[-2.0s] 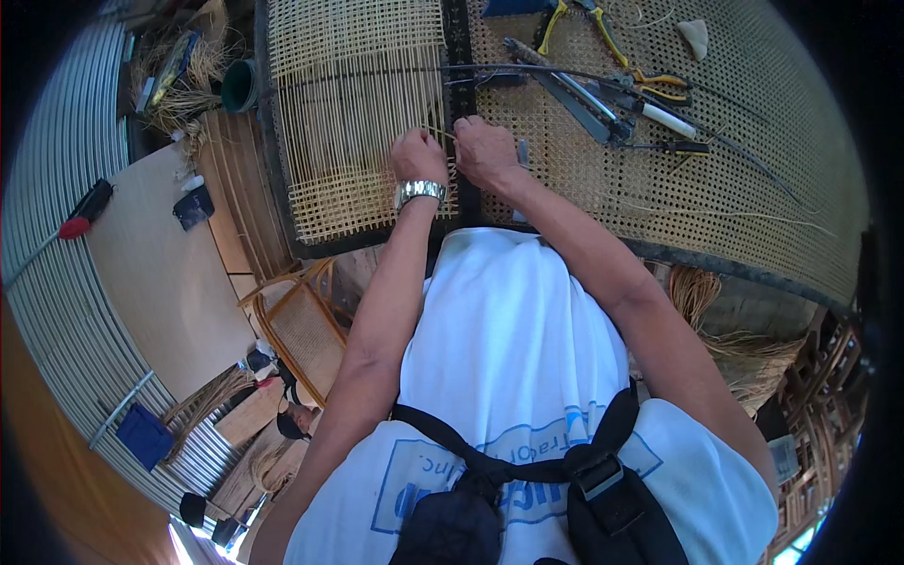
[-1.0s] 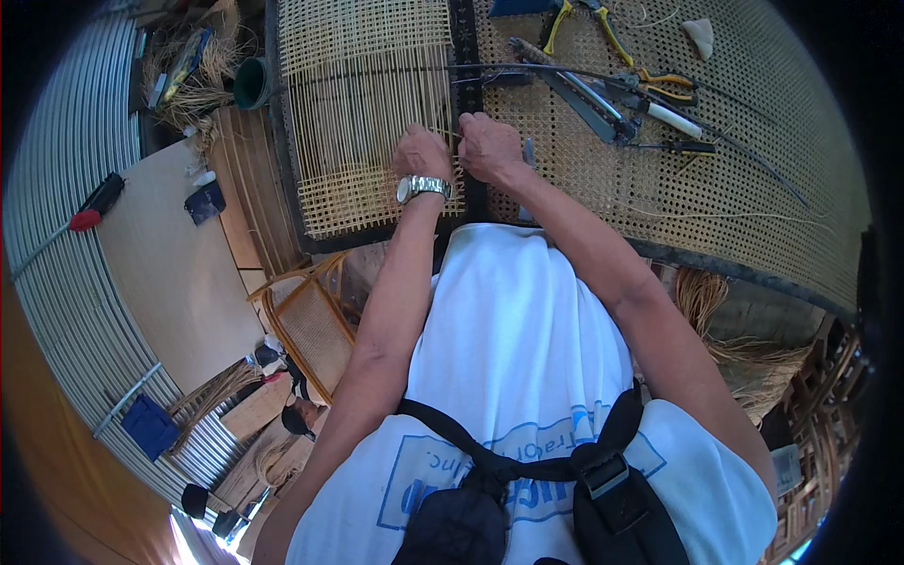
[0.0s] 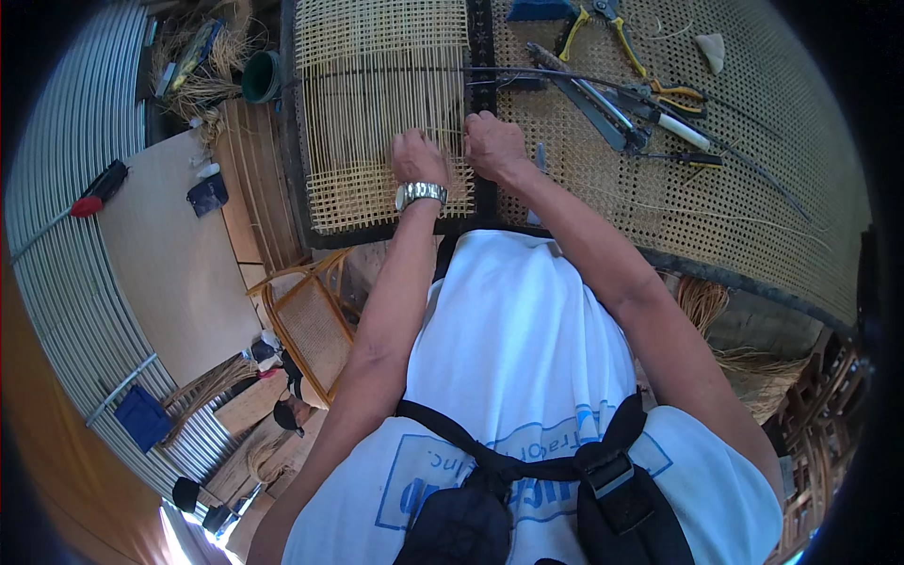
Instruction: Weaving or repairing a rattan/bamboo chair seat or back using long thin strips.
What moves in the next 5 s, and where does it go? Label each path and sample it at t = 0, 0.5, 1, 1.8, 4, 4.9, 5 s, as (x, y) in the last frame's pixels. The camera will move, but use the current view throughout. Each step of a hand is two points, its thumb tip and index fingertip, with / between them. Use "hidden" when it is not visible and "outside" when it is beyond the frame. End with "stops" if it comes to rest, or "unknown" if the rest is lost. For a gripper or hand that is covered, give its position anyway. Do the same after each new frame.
long thin rattan strip: (452, 133) (451, 130) (457, 131) (460, 139) (512, 139) stops
left hand: (425, 135)/(419, 133) (428, 137)/(420, 137) (421, 138)/(414, 139) (315, 175)/(313, 177) (408, 140)/(404, 139) (405, 143)/(398, 145) (402, 141)/(394, 144)
right hand: (471, 136)/(472, 130) (470, 134)/(473, 129) (476, 135)/(478, 129) (591, 163)/(590, 157) (445, 139)/(448, 139) (438, 140)/(442, 139) (438, 141)/(441, 139)

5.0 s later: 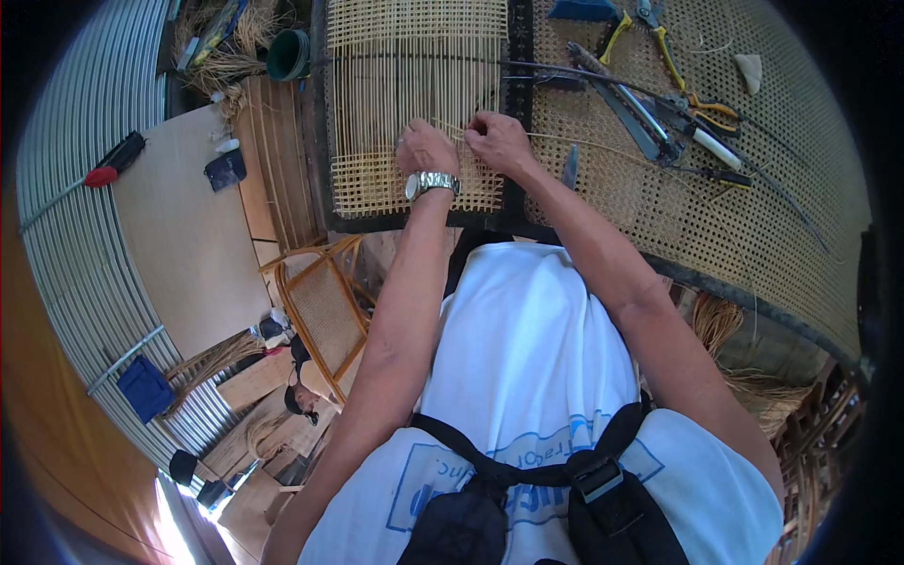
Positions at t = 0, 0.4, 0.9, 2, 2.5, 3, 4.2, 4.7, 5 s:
long thin rattan strip: (541, 136) (537, 134) (535, 135) (519, 131) (368, 142) (462, 144) (525, 133) (515, 132) (516, 131)
left hand: (433, 129)/(424, 130) (424, 126)/(419, 126) (425, 127)/(419, 128) (412, 116)/(410, 114) (211, 180)/(214, 178) (405, 128)/(400, 124) (415, 128)/(411, 129) (408, 128)/(405, 131) (410, 125)/(403, 130)
right hand: (470, 132)/(473, 130) (463, 130)/(467, 128) (467, 132)/(470, 132) (450, 142)/(454, 132) (378, 124)/(383, 111) (483, 117)/(487, 122) (457, 132)/(463, 132) (445, 133)/(451, 132) (447, 137)/(452, 136)

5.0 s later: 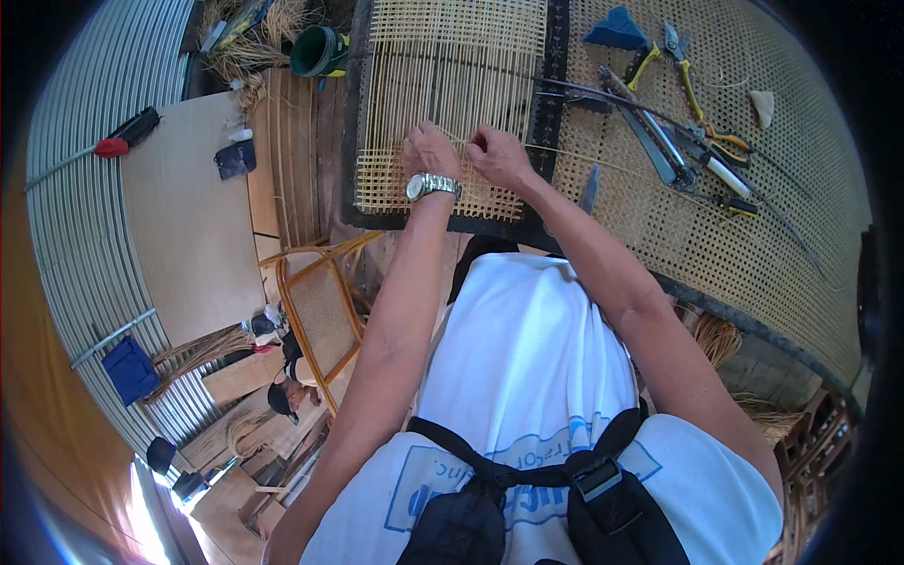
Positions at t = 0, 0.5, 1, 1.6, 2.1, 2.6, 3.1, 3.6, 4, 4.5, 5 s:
long thin rattan strip: (538, 147) (533, 146) (525, 146) (528, 147) (523, 146) (528, 146) (525, 145) (523, 145) (530, 145) (443, 139) (319, 127)
left hand: (436, 130)/(428, 135) (426, 132)/(421, 133) (424, 134)/(417, 132) (419, 132)/(410, 132) (417, 133)/(410, 133) (413, 133)/(408, 132) (407, 128)/(401, 131) (401, 120)/(398, 113) (382, 143)/(377, 144) (363, 140)/(360, 142) (273, 136)/(277, 133)
right hand: (472, 146)/(475, 146) (463, 144)/(467, 143) (453, 137)/(457, 136) (456, 135)/(460, 134) (450, 132)/(456, 130) (455, 133)/(462, 131) (453, 133)/(459, 132) (449, 128)/(454, 126) (436, 150)/(460, 137) (464, 141)/(468, 136) (342, 134)/(346, 130)

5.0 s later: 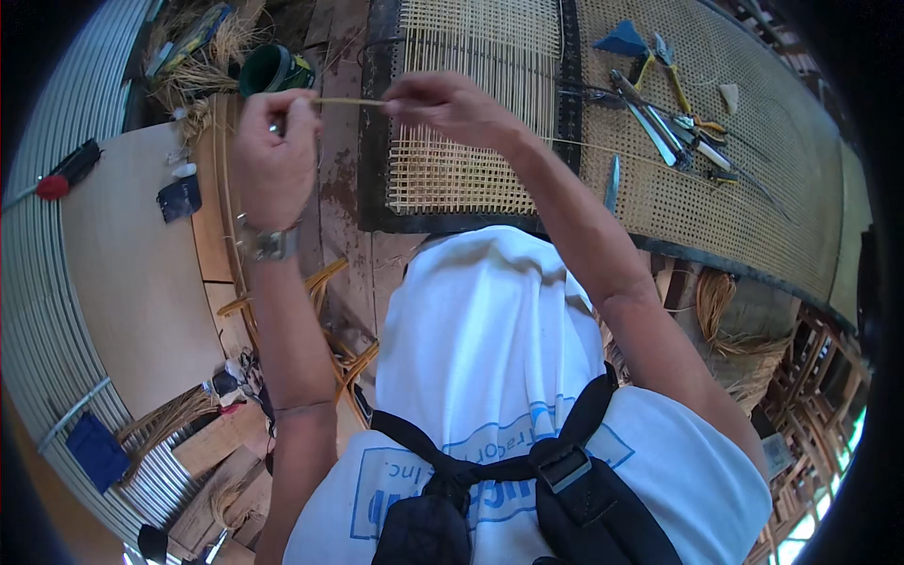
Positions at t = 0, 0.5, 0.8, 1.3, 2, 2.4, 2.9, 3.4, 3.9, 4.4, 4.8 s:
long thin rattan strip: (364, 102) (548, 137) (542, 139) (538, 139) (525, 138) (526, 139) (524, 138) (530, 139) (518, 137) stops
left hand: (308, 106)/(309, 105) (425, 127)/(421, 123) (423, 129)/(419, 127) (420, 130)/(416, 130) (422, 131)/(412, 128) (412, 135)/(408, 134) (372, 154)/(364, 154) (417, 130)/(413, 131) (414, 131)/(408, 130) (408, 129)/(404, 130) (404, 134)/(401, 133)
right hand: (393, 113)/(386, 114) (473, 132)/(472, 133) (469, 135)/(471, 137) (468, 139)/(472, 143) (454, 135)/(456, 137) (450, 135)/(450, 137) (451, 134)/(454, 136) (456, 139)/(458, 143) (443, 133)/(446, 133) stops

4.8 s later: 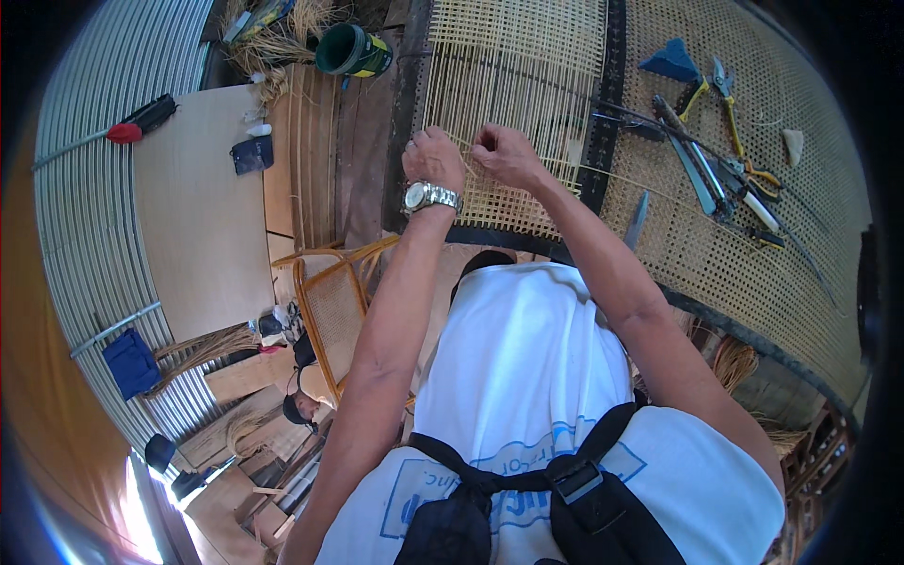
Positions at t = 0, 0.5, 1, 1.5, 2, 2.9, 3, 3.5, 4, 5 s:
left hand: (437, 142)/(435, 141) (434, 136)/(427, 135) (426, 134)/(421, 130) (422, 132)/(415, 133) (423, 125)/(422, 122) (427, 144)/(419, 147) (426, 143)/(418, 147) (419, 152)/(412, 155) (429, 150)/(430, 153) (332, 130)/(321, 115)
right hand: (475, 149)/(478, 149) (467, 145)/(472, 144) (460, 139)/(465, 139) (467, 143)/(470, 142) (458, 141)/(470, 142) (472, 139)/(481, 137) (472, 139)/(481, 139) (476, 163)/(485, 163) (477, 162)/(477, 153) (602, 179)/(610, 164)

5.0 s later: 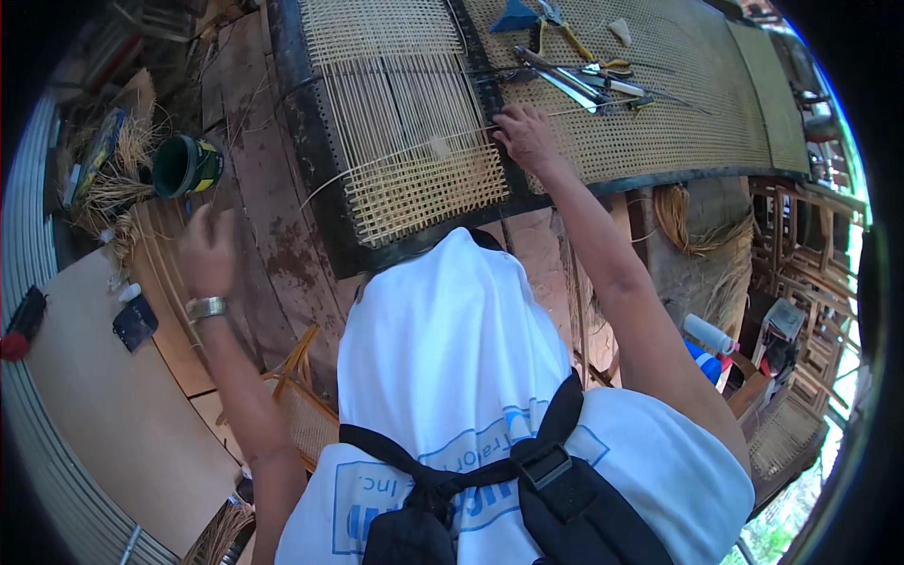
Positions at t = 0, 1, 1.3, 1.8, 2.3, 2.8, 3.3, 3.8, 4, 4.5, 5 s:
long thin rattan strip: (459, 134) (372, 175) (389, 170) (423, 159) (423, 156) (420, 151) (427, 155) (394, 177) (446, 146) (455, 144) (422, 160)
left hand: (227, 214)/(205, 208) (212, 260)/(212, 278) (237, 235)/(224, 227) (306, 204)/(300, 215) (248, 235)/(245, 247) (333, 188)/(319, 196) (340, 181)/(328, 205) (259, 231)/(253, 249) (180, 316)/(172, 318) (456, 174)/(450, 164) (498, 154)/(498, 147)
right hand: (500, 134)/(500, 119) (508, 152)/(507, 149) (545, 151)/(544, 151) (534, 157)/(537, 151) (580, 157)/(582, 156) (523, 143)/(529, 137) (521, 144)/(527, 144) (532, 146)/(536, 148) (604, 146)/(610, 146) (602, 140)/(615, 127) (565, 158)/(571, 141)

